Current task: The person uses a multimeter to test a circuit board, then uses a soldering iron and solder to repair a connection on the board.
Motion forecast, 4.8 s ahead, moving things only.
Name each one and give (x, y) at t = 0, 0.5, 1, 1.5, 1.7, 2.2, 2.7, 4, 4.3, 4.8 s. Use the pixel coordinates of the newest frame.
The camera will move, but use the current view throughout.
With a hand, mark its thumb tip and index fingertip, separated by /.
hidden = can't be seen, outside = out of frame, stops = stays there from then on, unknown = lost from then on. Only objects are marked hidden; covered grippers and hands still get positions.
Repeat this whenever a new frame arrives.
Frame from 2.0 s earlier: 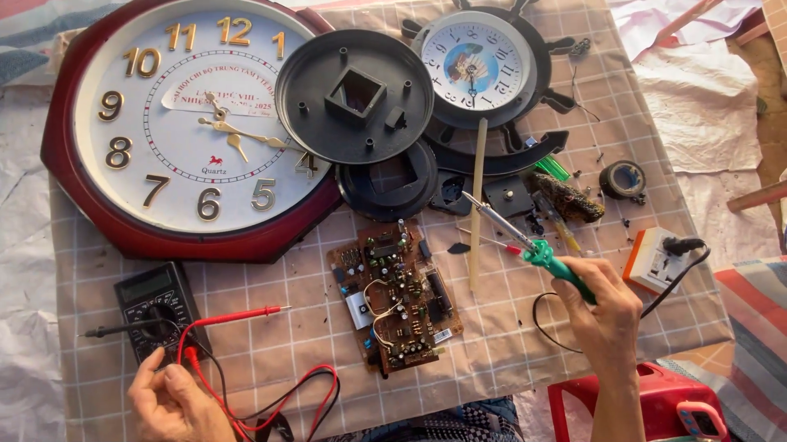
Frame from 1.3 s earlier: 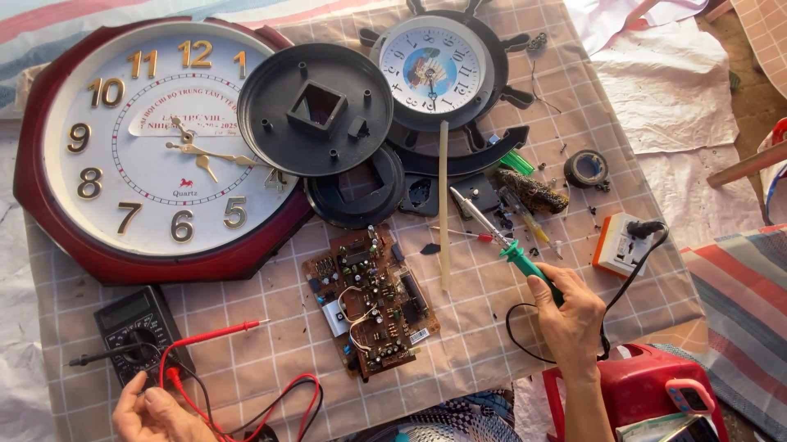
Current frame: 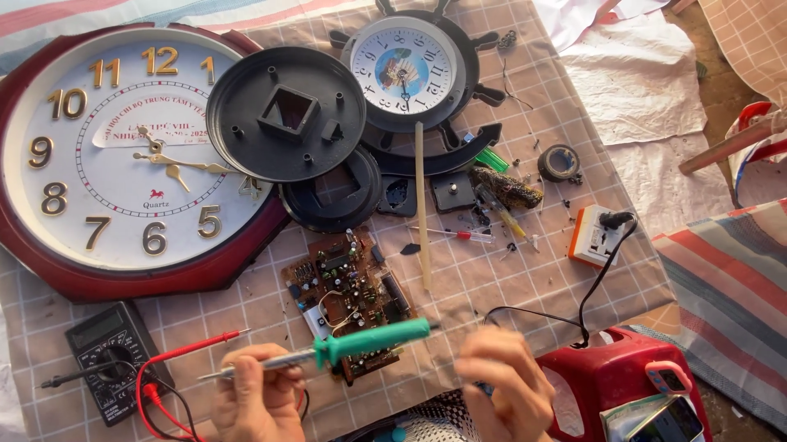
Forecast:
green-handled soldering iron: (327, 351) (432, 344) (524, 255) (517, 243) (508, 247) (499, 251) (499, 251) (499, 251) (502, 241) (497, 242)
narrow brown circuit board with white wires: (352, 302) (352, 302) (352, 302) (352, 302) (352, 302) (351, 307) (357, 306) (278, 338) (269, 337) (270, 346)
left hand: (253, 356)/(275, 358) (339, 347)/(362, 340) (316, 369)/(311, 348) (313, 369)/(307, 339) (316, 368)/(309, 337) (316, 361)/(310, 333) (322, 356)/(306, 324) (276, 369)/(262, 333) (266, 366)/(252, 333) (271, 377)/(256, 341)
right hand: (450, 372)/(443, 360) (457, 348)/(437, 331) (547, 270)/(525, 258) (542, 261)/(516, 246) (520, 273)/(502, 255) (408, 345)/(398, 309) (385, 364)/(385, 316) (491, 278)/(499, 256) (512, 275)/(516, 243) (420, 264)/(430, 235)

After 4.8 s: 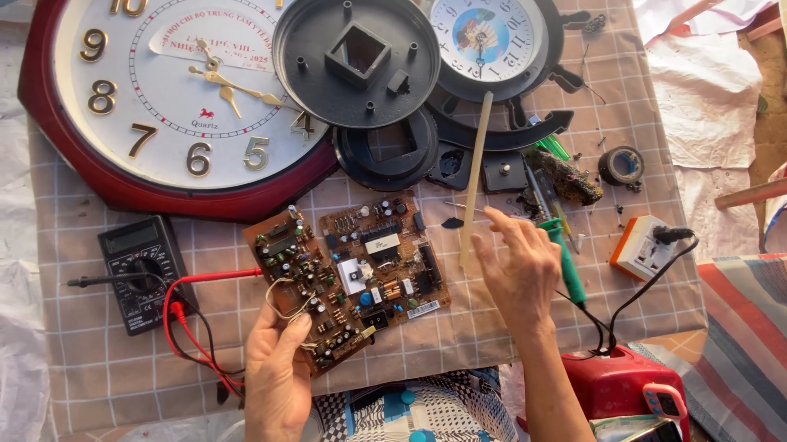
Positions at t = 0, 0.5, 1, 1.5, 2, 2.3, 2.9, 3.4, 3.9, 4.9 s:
green-handled soldering iron: (551, 230) (551, 230) (551, 230) (551, 230) (564, 229) (562, 230) (480, 347) (448, 381) (461, 347) (502, 293)
long pale yellow glue stick: (475, 178) (497, 208) (487, 239) (380, 286) (239, 329) (240, 324) (386, 381) (348, 386) (320, 375) (284, 311)
narrow brown circuit board with white wires: (305, 289) (326, 281) (383, 258) stops
left hand: (309, 318)/(295, 280) (331, 311)/(322, 284) (385, 286)/(366, 244) (406, 346)/(388, 285) (304, 323)/(311, 319) (302, 321)/(312, 316) (433, 400)/(447, 396) (380, 395)/(398, 387) (373, 385)/(377, 369) (363, 280)/(357, 275)
right hand: (473, 238)/(490, 210) (499, 265)/(503, 223) (504, 317)/(504, 268) (465, 352)/(445, 320) (576, 290)/(591, 270) (578, 284)/(596, 265) (541, 366)/(538, 334) (495, 392)/(465, 324) (511, 369)/(484, 345) (541, 311)/(519, 291)

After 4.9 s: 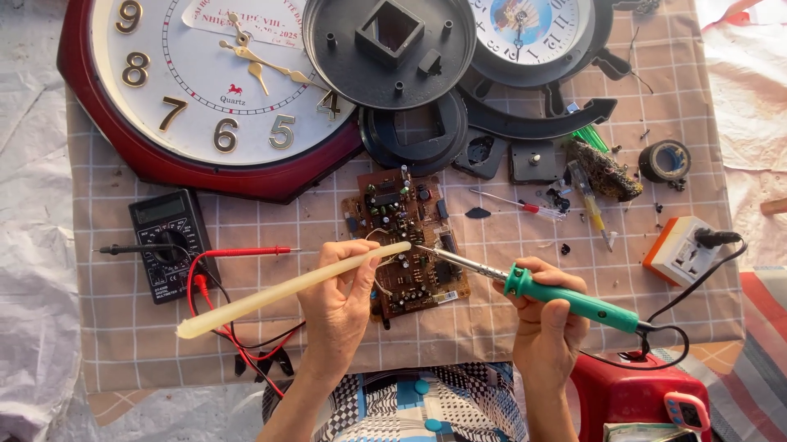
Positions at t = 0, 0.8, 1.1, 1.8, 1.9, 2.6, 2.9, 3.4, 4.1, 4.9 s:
green-handled soldering iron: (519, 282) (512, 281) (515, 280) (514, 282) (514, 283) (513, 282) (514, 281) (512, 282) (508, 285) (529, 297)
long pale yellow glue stick: (295, 285) (297, 282) (298, 279) (301, 280) (303, 285) (312, 285) (307, 287) (309, 288) (314, 290) (304, 293)
left hand: (376, 260)/(370, 254) (376, 256)/(371, 253) (378, 256)/(373, 252) (380, 255)/(378, 250) (384, 254)/(383, 248) (392, 255)/(391, 249) (388, 253)/(386, 248) (388, 254)/(386, 249) (390, 253)/(387, 247) (393, 261)/(391, 257)
right hand: (560, 303)/(538, 281) (552, 302)/(529, 279) (557, 302)/(534, 278) (554, 303)/(532, 282) (555, 304)/(532, 283) (552, 303)/(531, 282) (554, 303)/(531, 282) (551, 304)/(530, 283) (547, 307)/(527, 286) (572, 322)/(550, 296)

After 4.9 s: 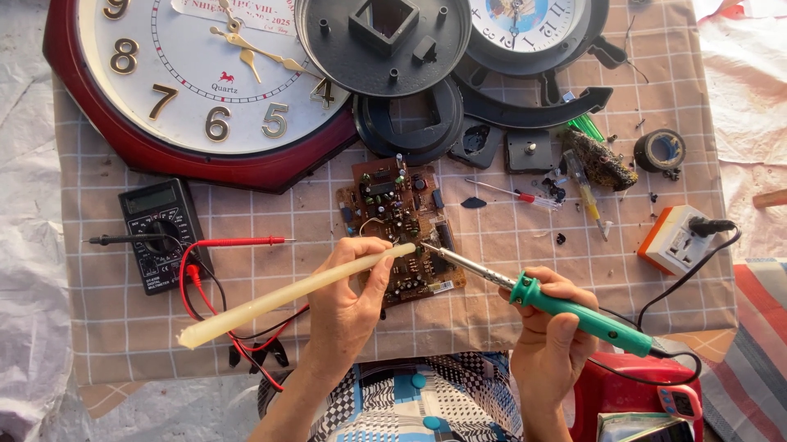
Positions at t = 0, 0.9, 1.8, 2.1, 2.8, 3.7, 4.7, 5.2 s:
green-handled soldering iron: (525, 291) (512, 290) (500, 308) (497, 307) (473, 330) (474, 330) (470, 329) (469, 320)
long pale yellow glue stick: (299, 289) (312, 290) (314, 297) (318, 299) (318, 297) (323, 296) (339, 316) (342, 315)
right hand: (568, 316)/(546, 290) (553, 315)/(533, 289) (535, 344)/(525, 314) (532, 345)/(521, 315) (489, 373)/(487, 342) (491, 372)/(490, 341) (485, 369)/(486, 341) (485, 364)/(484, 331)

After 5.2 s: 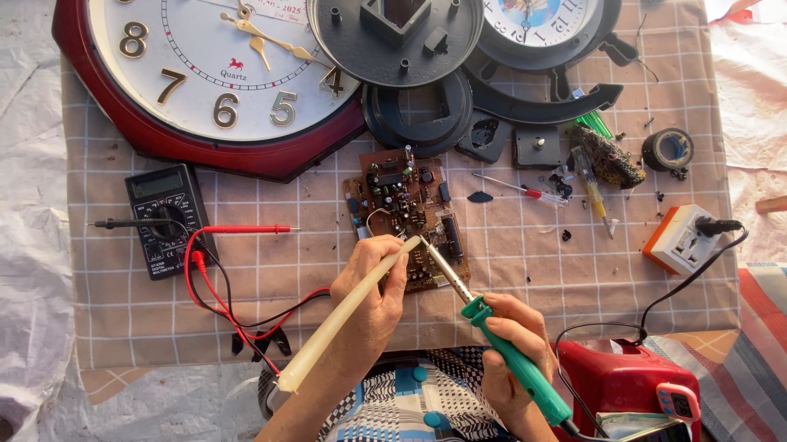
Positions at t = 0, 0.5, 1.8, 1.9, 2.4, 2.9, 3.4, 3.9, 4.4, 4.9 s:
green-handled soldering iron: (477, 312) (472, 328) (486, 322) (488, 324) (491, 324) (498, 325) (460, 272) (455, 273) (485, 289) (477, 290)
long pale yellow glue stick: (350, 303) (338, 293) (369, 333) (367, 333) (366, 321) (278, 314) (292, 293) (291, 294) (284, 299) (300, 296)
left hand: (402, 254)/(401, 254) (400, 251)/(396, 250) (405, 266)/(409, 260) (407, 266)/(409, 261) (407, 266)/(407, 265) (359, 252)/(355, 247) (360, 238)/(357, 236) (358, 237)/(355, 234) (370, 247)/(366, 245) (377, 246)/(375, 246)
right hand: (493, 355)/(492, 323) (490, 370)/(488, 341) (508, 364)/(505, 331) (507, 365)/(506, 333) (512, 366)/(509, 332) (523, 369)/(520, 335) (485, 312)/(480, 283) (481, 311)/(476, 282) (515, 328)/(510, 298) (507, 327)/(499, 298)

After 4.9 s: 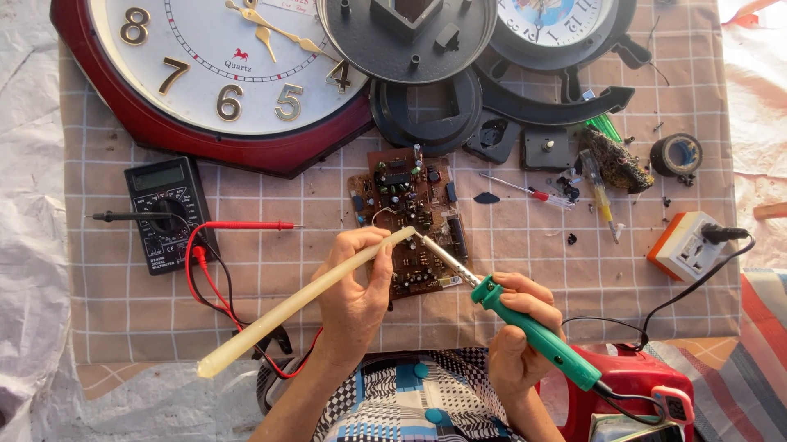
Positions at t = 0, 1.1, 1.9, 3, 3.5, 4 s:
green-handled soldering iron: (487, 292) (488, 324) (468, 320) (487, 341) (484, 340) (470, 350)
long pale yellow glue stick: (307, 295) (280, 319) (287, 318) (259, 338) (266, 335) (266, 335)
left hand: (387, 245)/(384, 245) (363, 271)/(359, 268) (366, 272)/(363, 268) (353, 296)/(347, 295) stops
right hand: (518, 331)/(509, 300) (519, 366)/(515, 334) (487, 360)/(486, 332) (523, 380)/(519, 351) (519, 379)/(511, 348) (499, 389)/(493, 356)

